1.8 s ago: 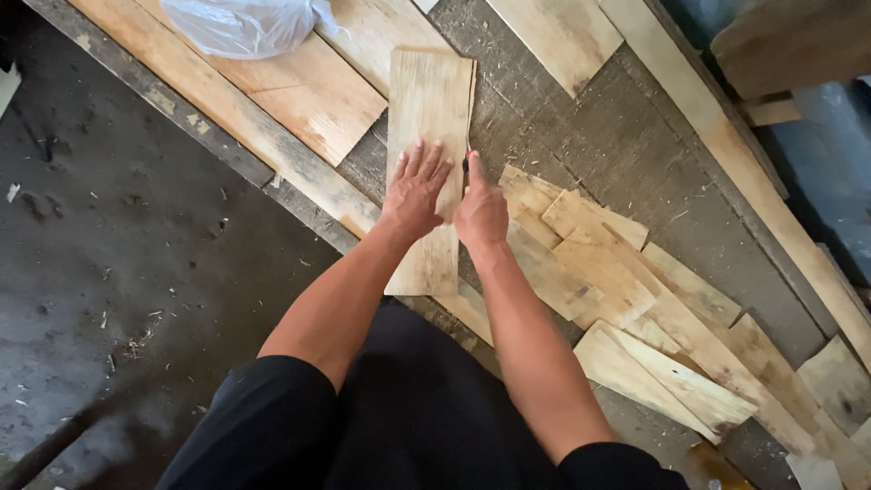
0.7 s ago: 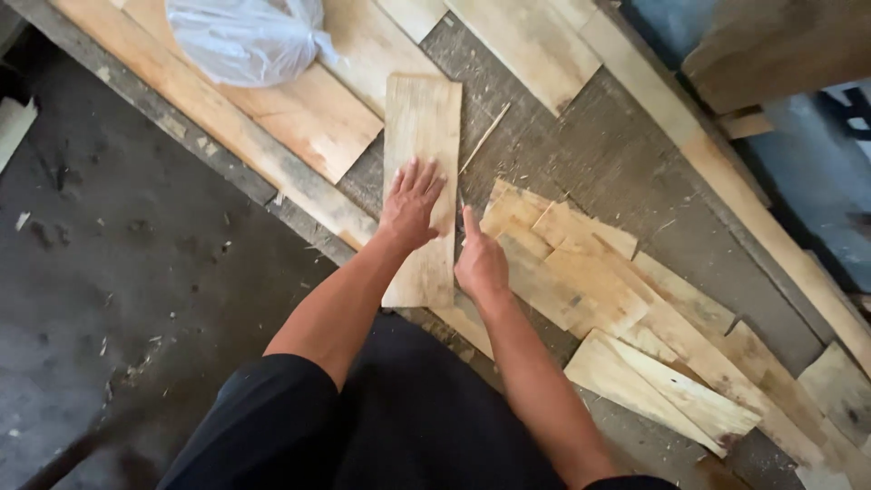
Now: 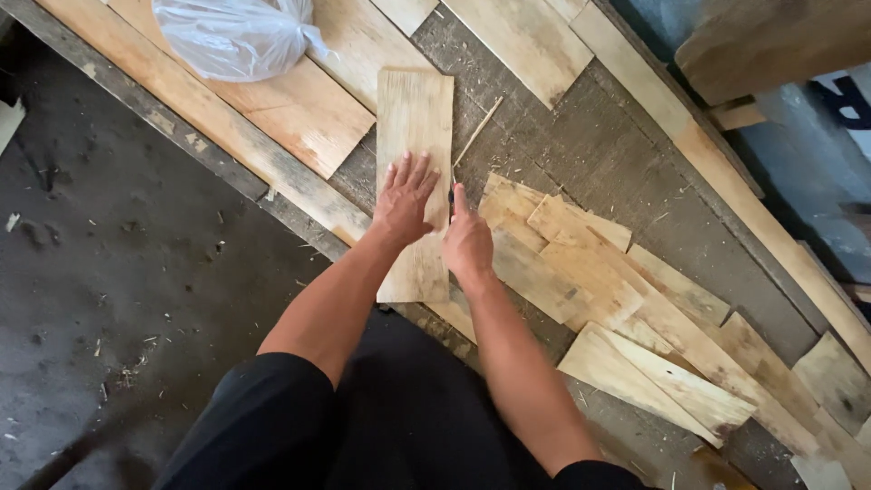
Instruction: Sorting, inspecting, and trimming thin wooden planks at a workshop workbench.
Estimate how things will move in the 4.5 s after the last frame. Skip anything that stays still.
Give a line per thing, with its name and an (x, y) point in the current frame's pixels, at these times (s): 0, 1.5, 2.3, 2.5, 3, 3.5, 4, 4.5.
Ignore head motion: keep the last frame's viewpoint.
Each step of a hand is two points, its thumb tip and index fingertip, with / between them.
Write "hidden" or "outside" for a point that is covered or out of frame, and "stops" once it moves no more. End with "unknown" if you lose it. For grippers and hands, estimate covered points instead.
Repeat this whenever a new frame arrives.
wide pale wooden plank: (414, 186) (426, 195) (646, 195) (671, 193) (668, 176) (661, 175) stops
red utility knife: (453, 199) (510, 319) stops
left hand: (430, 232)/(435, 171) (396, 181)/(393, 179) (588, 204)/(586, 205) (575, 163)/(572, 172) (580, 106)/(595, 106) (602, 111)/(602, 112) (604, 107)/(610, 112) (603, 104)/(607, 99)
right hand: (454, 219)/(460, 183) (469, 321)/(473, 314) (678, 291)/(694, 292) (698, 293)/(711, 293) (701, 257)/(708, 255) (688, 257)/(695, 259) (694, 253)/(702, 254) (687, 251)/(699, 249)

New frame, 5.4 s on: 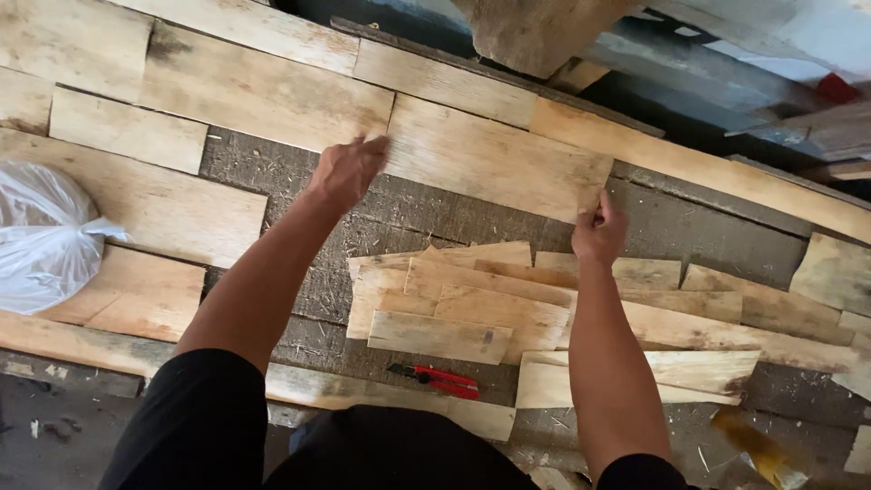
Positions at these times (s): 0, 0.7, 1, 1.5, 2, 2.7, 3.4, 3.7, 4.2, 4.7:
thin wood sliver: (324, 206) (324, 206) (324, 206) (324, 206) (324, 206) (324, 206) (324, 206) (333, 190) (392, 378) (335, 421)
left hand: (368, 156)/(393, 146) (374, 166)/(391, 161) (360, 167)/(384, 167) (362, 165)/(384, 167) (377, 147)/(390, 150) (381, 155)/(389, 152) (312, 250)/(305, 235) (298, 245)/(297, 225) (343, 421)/(345, 420) (293, 461)/(297, 454)
right hand: (584, 209)/(604, 192) (582, 207)/(603, 191) (582, 208)/(600, 192) (583, 211)/(598, 195) (583, 208)/(599, 190) (577, 211)/(595, 190) (558, 283)/(564, 271) (479, 365)/(485, 346) (395, 426)/(400, 400) (347, 463)/(352, 443)

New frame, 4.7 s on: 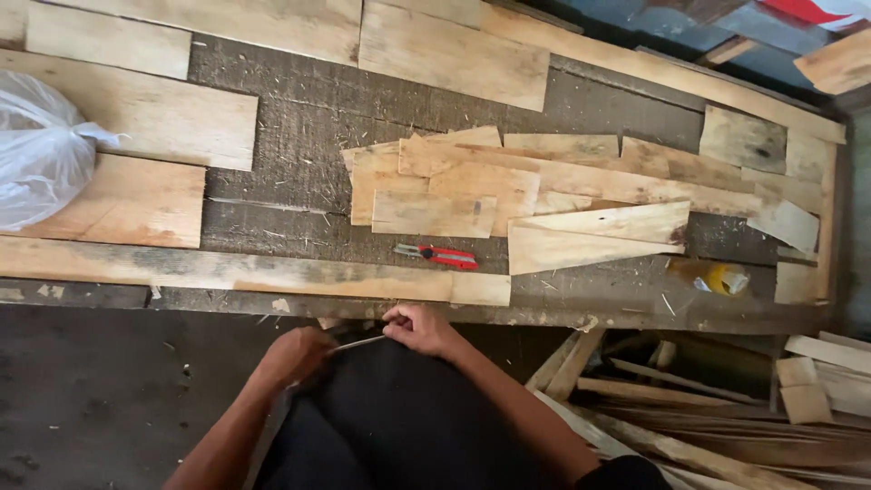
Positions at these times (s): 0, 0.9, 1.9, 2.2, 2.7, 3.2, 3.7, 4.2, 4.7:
left hand: (333, 351)/(335, 349) (353, 348)/(346, 336) (377, 333)/(368, 319) (378, 335)/(368, 325) (391, 325)/(386, 316) (401, 319)/(394, 307) (405, 318)/(399, 308) (403, 268)/(397, 257) (404, 240)/(389, 210)
right hand: (388, 331)/(387, 319) (562, 252)/(571, 224) (571, 235)/(565, 226) (570, 202)/(564, 188) (616, 250)/(643, 241) (697, 260)/(747, 293) (672, 251)/(710, 287) (539, 253)/(542, 240) (500, 189)/(497, 159)

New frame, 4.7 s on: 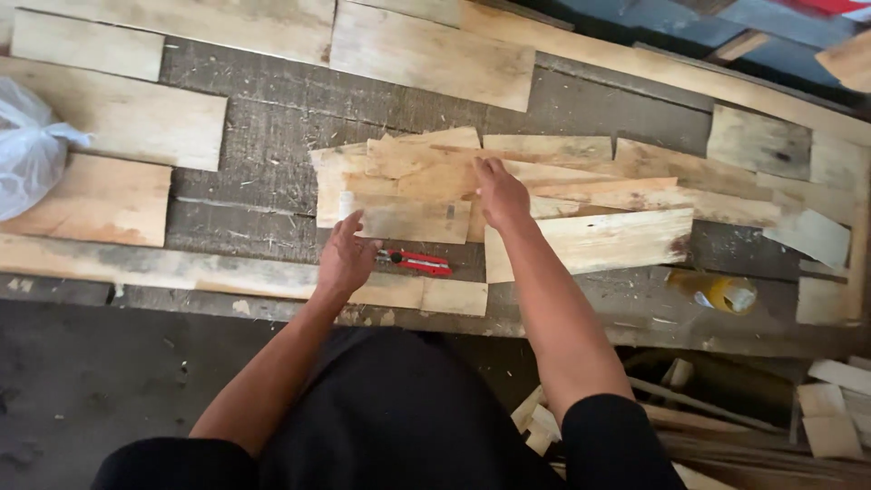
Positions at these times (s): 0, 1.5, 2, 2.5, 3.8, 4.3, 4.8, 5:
long narrow wooden strip: (572, 177) (573, 150) (541, 203) (550, 223) (703, 246) (616, 228) (609, 244) (629, 252)
yellow bottle: (714, 291) (714, 291) (714, 291) (714, 291) (714, 291) (714, 291) (742, 238) (671, 159)
left hand: (376, 244)/(360, 212) (378, 254)/(360, 217) (292, 180)/(320, 177) (310, 221)/(317, 205) (398, 251)/(404, 244) (382, 249)/(378, 238) (392, 270)/(394, 258) (410, 279)/(411, 270)
right hand: (482, 190)/(478, 158) (478, 116)/(477, 117) (423, 205)/(423, 195) (461, 241)/(503, 213) (680, 289)/(745, 319) (693, 271)/(761, 283) (729, 238)/(795, 232) (657, 156)/(712, 136)

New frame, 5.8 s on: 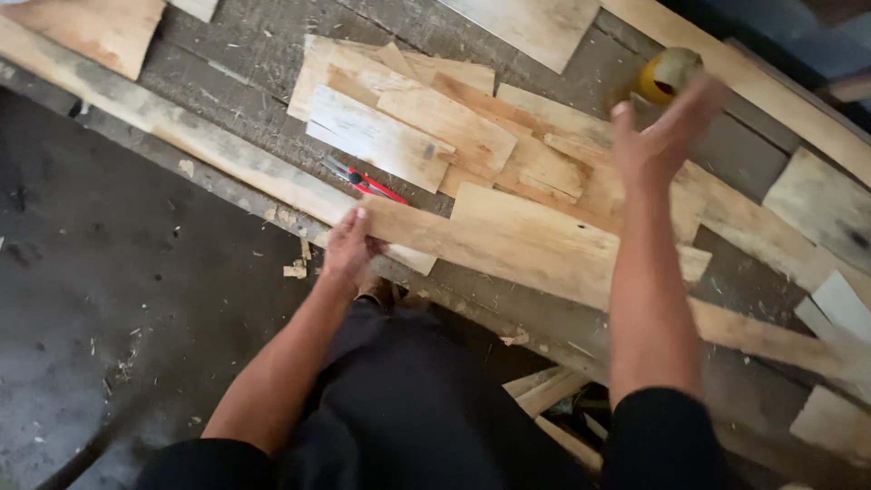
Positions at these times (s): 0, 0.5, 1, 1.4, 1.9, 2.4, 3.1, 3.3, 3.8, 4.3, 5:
long narrow wooden strip: (592, 282) (525, 299) (554, 319) (543, 316) (535, 327) (553, 322) (556, 324) (551, 324) (560, 324) (549, 318) (536, 310)
short cracked whitish plank: (840, 320) (840, 320) (840, 320) (840, 320) (868, 353) (795, 315) (584, 219) stops
wide gray-stained plank with dark knot: (823, 207) (823, 207) (823, 207) (823, 207) (823, 207) (823, 207) (823, 207) (823, 227) outside (762, 258) (789, 245)
long orange-tan plank with gray smudges: (755, 229) (755, 229) (755, 229) (755, 229) (755, 229) (755, 229) (755, 229) (755, 229) (755, 229) (755, 229) (748, 205)
left hand: (364, 212)/(375, 205) (310, 166)/(322, 161) (352, 189)/(365, 182) (359, 202)/(375, 197) (398, 228)/(399, 215) (446, 245)/(439, 237) (455, 257)/(449, 257) (453, 260)/(445, 258) (469, 267)/(451, 267) (472, 268)/(449, 265) (461, 270)/(459, 273)
right hand: (628, 115)/(709, 77) (476, 302)/(486, 258) (515, 313)/(524, 274) (695, 333)/(737, 333) (797, 343)/(852, 286) (772, 308)/(800, 250) (771, 217)/(819, 150) (780, 184)/(787, 187) (829, 155)/(816, 153) (694, 228)/(713, 189) (759, 197)/(778, 174)

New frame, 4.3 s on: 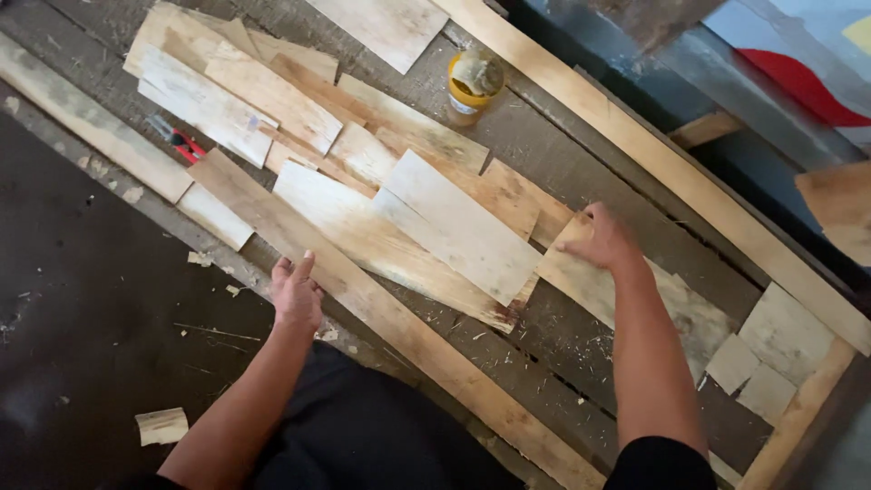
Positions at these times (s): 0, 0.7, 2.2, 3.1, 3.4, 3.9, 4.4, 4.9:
long narrow wooden strip: (395, 321) (387, 311) (401, 303) (413, 323) (409, 321) (416, 323) (408, 319) (411, 313)
wide gray-stained plank with dark knot: (637, 293) (664, 282) (457, 223) stops
long orange-tan plank with gray smudges: (555, 220) (610, 234) (445, 163) stops
squarish pale wood piece: (785, 333) (785, 333) (785, 333) (785, 333) (816, 346) (630, 270) (521, 230) (521, 230)
small pale wood offcut: (768, 395) (768, 395) (768, 395) (768, 395) (768, 395) (768, 395) (749, 418) (763, 406)
left hand: (309, 254)/(295, 250) (310, 257)/(309, 261) (326, 244)/(330, 236) (322, 243)/(331, 238) (323, 246)/(333, 242) (343, 254)/(349, 250) (374, 303)/(372, 299) (379, 294)/(382, 285)
right hand: (560, 249)/(589, 212) (625, 224)/(646, 202) (744, 374)/(797, 413) (761, 335)/(830, 342) (766, 335)/(814, 321) (617, 282)/(648, 263) (721, 402)/(777, 380) (789, 396)/(792, 402)

